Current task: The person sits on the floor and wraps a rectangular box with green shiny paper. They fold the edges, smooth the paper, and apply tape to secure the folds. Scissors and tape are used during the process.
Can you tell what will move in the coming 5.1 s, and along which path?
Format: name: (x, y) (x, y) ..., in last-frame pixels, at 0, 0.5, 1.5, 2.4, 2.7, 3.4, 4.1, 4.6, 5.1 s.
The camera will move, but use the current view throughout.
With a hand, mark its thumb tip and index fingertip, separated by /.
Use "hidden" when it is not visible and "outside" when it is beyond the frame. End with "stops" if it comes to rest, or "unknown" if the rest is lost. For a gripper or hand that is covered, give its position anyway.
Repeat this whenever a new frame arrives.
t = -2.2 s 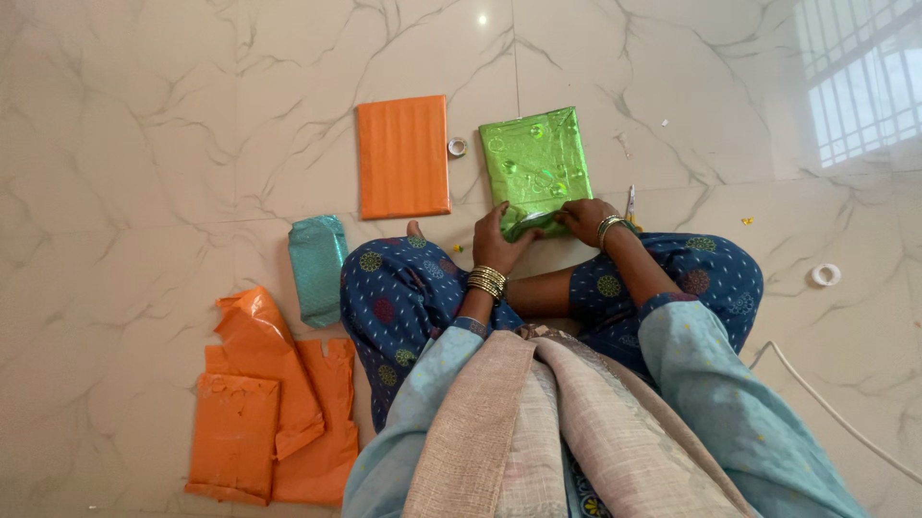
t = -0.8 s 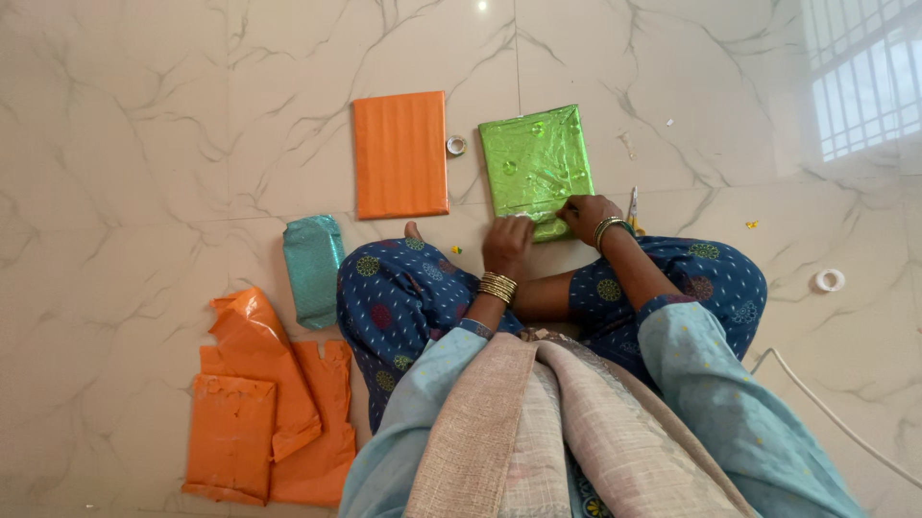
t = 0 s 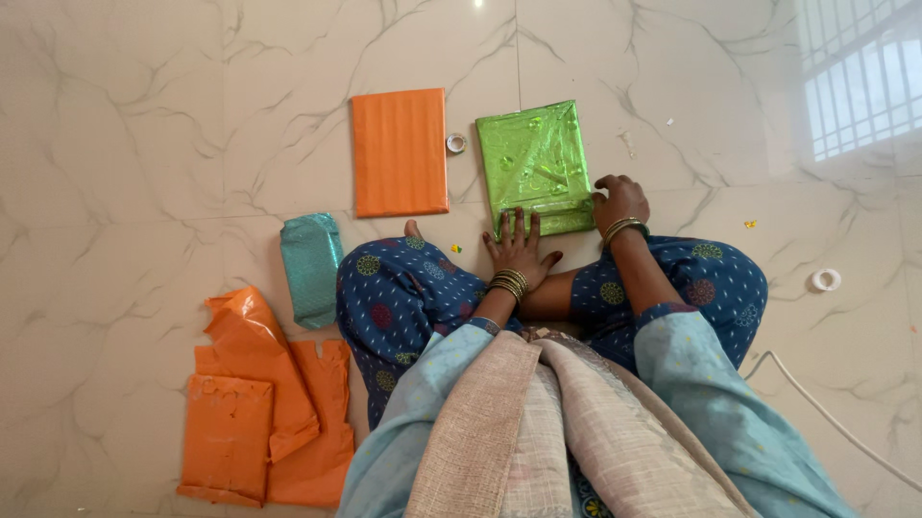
left hand: (562, 254)/(535, 210) (546, 244)/(508, 207) (549, 253)/(537, 213) (541, 259)/(534, 211) (547, 258)/(537, 233) (541, 257)/(533, 219) (518, 233)/(510, 210) (519, 236)/(502, 200) (517, 234)/(506, 201)
right hand: (594, 196)/(595, 188) (546, 246)/(537, 209) (568, 196)/(570, 182) (605, 172)/(605, 170) (538, 221)/(535, 219) (531, 210)/(529, 204) (529, 210)/(531, 198) (539, 203)/(536, 191) (569, 241)/(570, 238)

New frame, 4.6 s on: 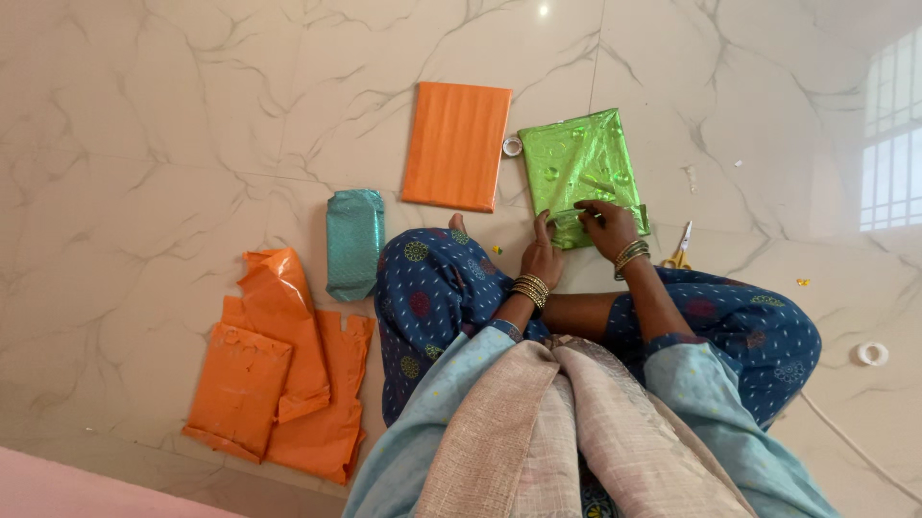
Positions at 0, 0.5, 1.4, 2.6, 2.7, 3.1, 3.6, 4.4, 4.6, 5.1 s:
left hand: (555, 247)/(545, 208) (553, 245)/(548, 210) (557, 248)/(560, 230) (553, 243)/(552, 217) (553, 243)/(552, 217) (553, 244)/(551, 220) (555, 246)/(552, 221) (547, 242)/(552, 222) (542, 234)/(538, 237) (544, 221)/(551, 218)
right hand: (582, 218)/(580, 206) (606, 261)/(607, 258) (568, 217)/(569, 203) (579, 224)/(577, 217) (579, 230)/(578, 224) (575, 227)/(585, 222) (565, 220)/(569, 210) (555, 219)/(571, 208) (557, 216)/(571, 204) (567, 246)/(573, 246)

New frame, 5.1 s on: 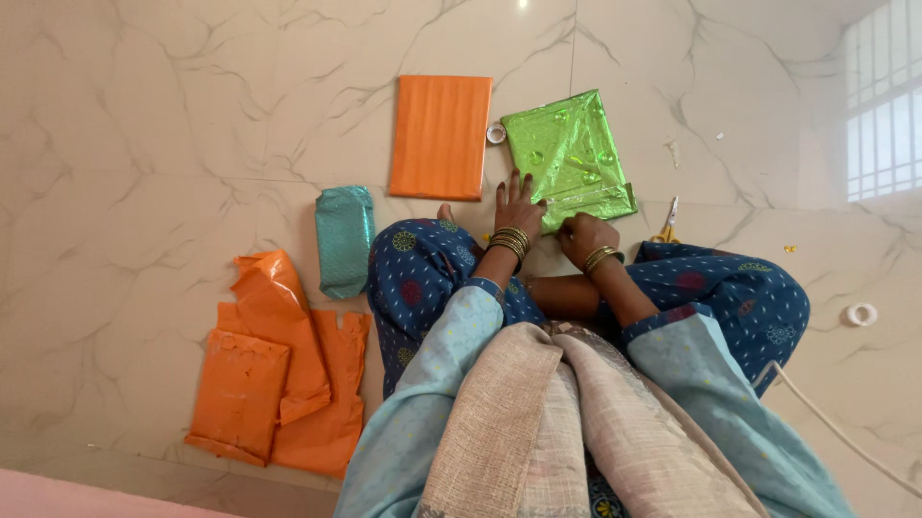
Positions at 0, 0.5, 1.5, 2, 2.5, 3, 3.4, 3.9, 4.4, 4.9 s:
left hand: (534, 211)/(541, 207) (555, 221)/(542, 199) (536, 211)/(540, 193) (536, 214)/(543, 188) (519, 211)/(530, 185) (541, 223)/(545, 196) (545, 217)/(541, 202) (531, 201)/(524, 205) (537, 199)/(527, 208) (541, 193)/(532, 206)
right hand: (559, 234)/(564, 234) (555, 250)/(571, 258) (563, 250)/(547, 212) (558, 252)/(546, 209) (559, 253)/(546, 211) (555, 262)/(547, 217) (554, 275)/(548, 242) (562, 250)/(550, 205) (560, 253)/(546, 207) (565, 222)/(551, 205)

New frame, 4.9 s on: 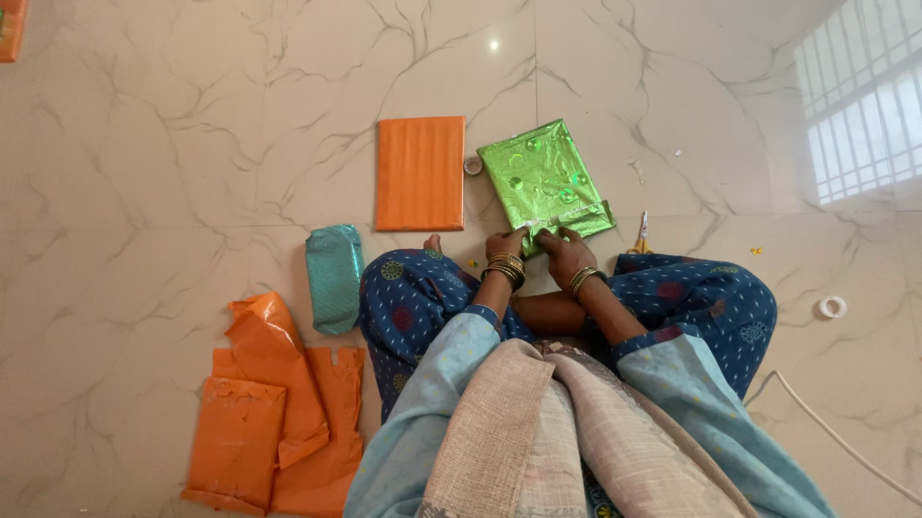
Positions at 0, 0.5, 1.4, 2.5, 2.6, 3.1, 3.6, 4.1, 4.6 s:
box wrapped in shiny green paper: (545, 184) (551, 176) (585, 175) (548, 221) (547, 220) (555, 222) (555, 221) (557, 222) (553, 214)
left hand: (528, 225)/(520, 238) (529, 211)/(525, 218) (552, 193)/(548, 180) (515, 174)/(518, 192) (517, 175)/(517, 193) (529, 180)/(527, 201) (531, 189)/(521, 193) (538, 194)/(531, 203) (520, 194)/(522, 198)
right hand: (552, 251)/(537, 236) (557, 235)/(555, 225) (578, 184)/(588, 154) (543, 215)/(526, 195) (541, 215)/(535, 198) (545, 196)/(544, 189) (546, 210)/(539, 215) (542, 221)/(547, 219) (539, 239)/(527, 209)

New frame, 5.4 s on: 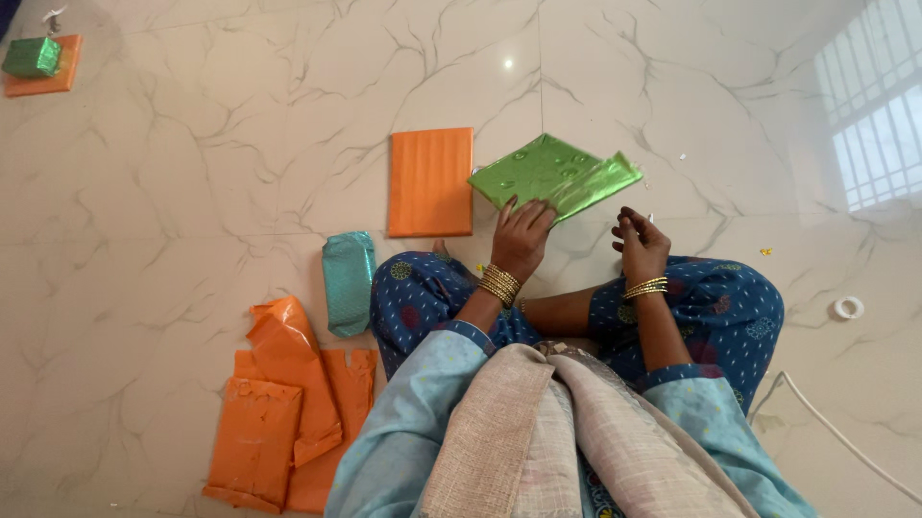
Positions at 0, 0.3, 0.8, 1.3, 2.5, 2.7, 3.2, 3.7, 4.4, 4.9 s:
box wrapped in shiny green paper: (555, 178) (537, 210) (531, 206) (535, 210) stops
yellow-handled scissors: (644, 240) (644, 240) (644, 240) (644, 240) (635, 242) (630, 235) (530, 247) (527, 247) (534, 244) (538, 233)
left hand: (545, 228)/(550, 213) (538, 267)/(541, 259) (530, 278)/(530, 251) (519, 279)/(507, 249) (516, 260)/(505, 263) stops
right hand: (622, 220)/(621, 212) (617, 230)/(617, 223) (557, 280)/(545, 247) (554, 287)/(546, 249) (637, 243)/(656, 233) (633, 224)/(637, 226) (534, 245)/(531, 242) (532, 242)/(530, 241) (537, 240)/(535, 239) (541, 233)/(538, 232)

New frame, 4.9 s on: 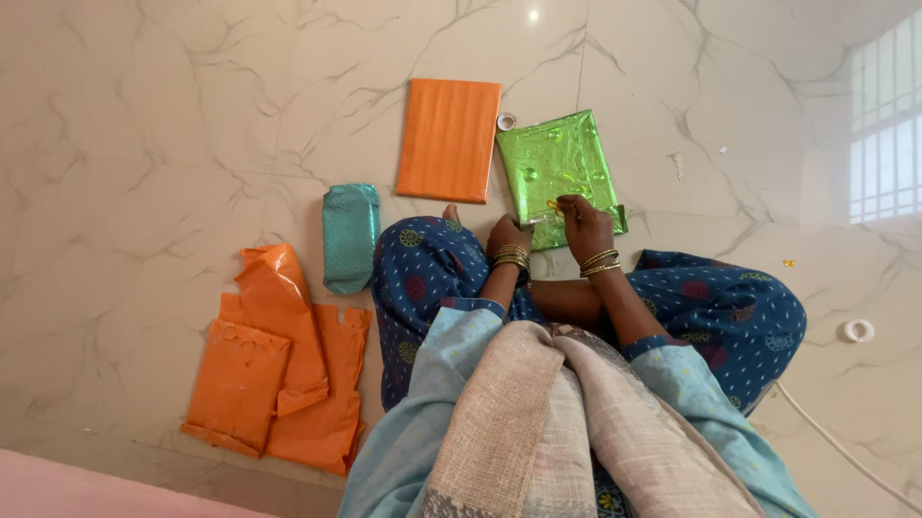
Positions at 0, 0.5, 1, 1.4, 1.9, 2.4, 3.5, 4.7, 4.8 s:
yellow-handled scissors: (562, 203) (544, 216) (602, 190) (672, 205) (662, 212) (652, 218) stops
left hand: (532, 224)/(519, 226) (526, 225)/(516, 226) (532, 226)/(516, 228) (535, 216)/(521, 206) (562, 257)/(557, 238) (562, 256)/(553, 229) (537, 231)/(532, 221) (557, 241)/(560, 224) (557, 241)/(560, 224)
right hand: (561, 203)/(558, 201) (545, 208)/(542, 208) (610, 188)/(606, 186) (678, 191)/(682, 186) (654, 214)/(657, 209) (591, 229)/(591, 205) (577, 245)/(585, 209) stops

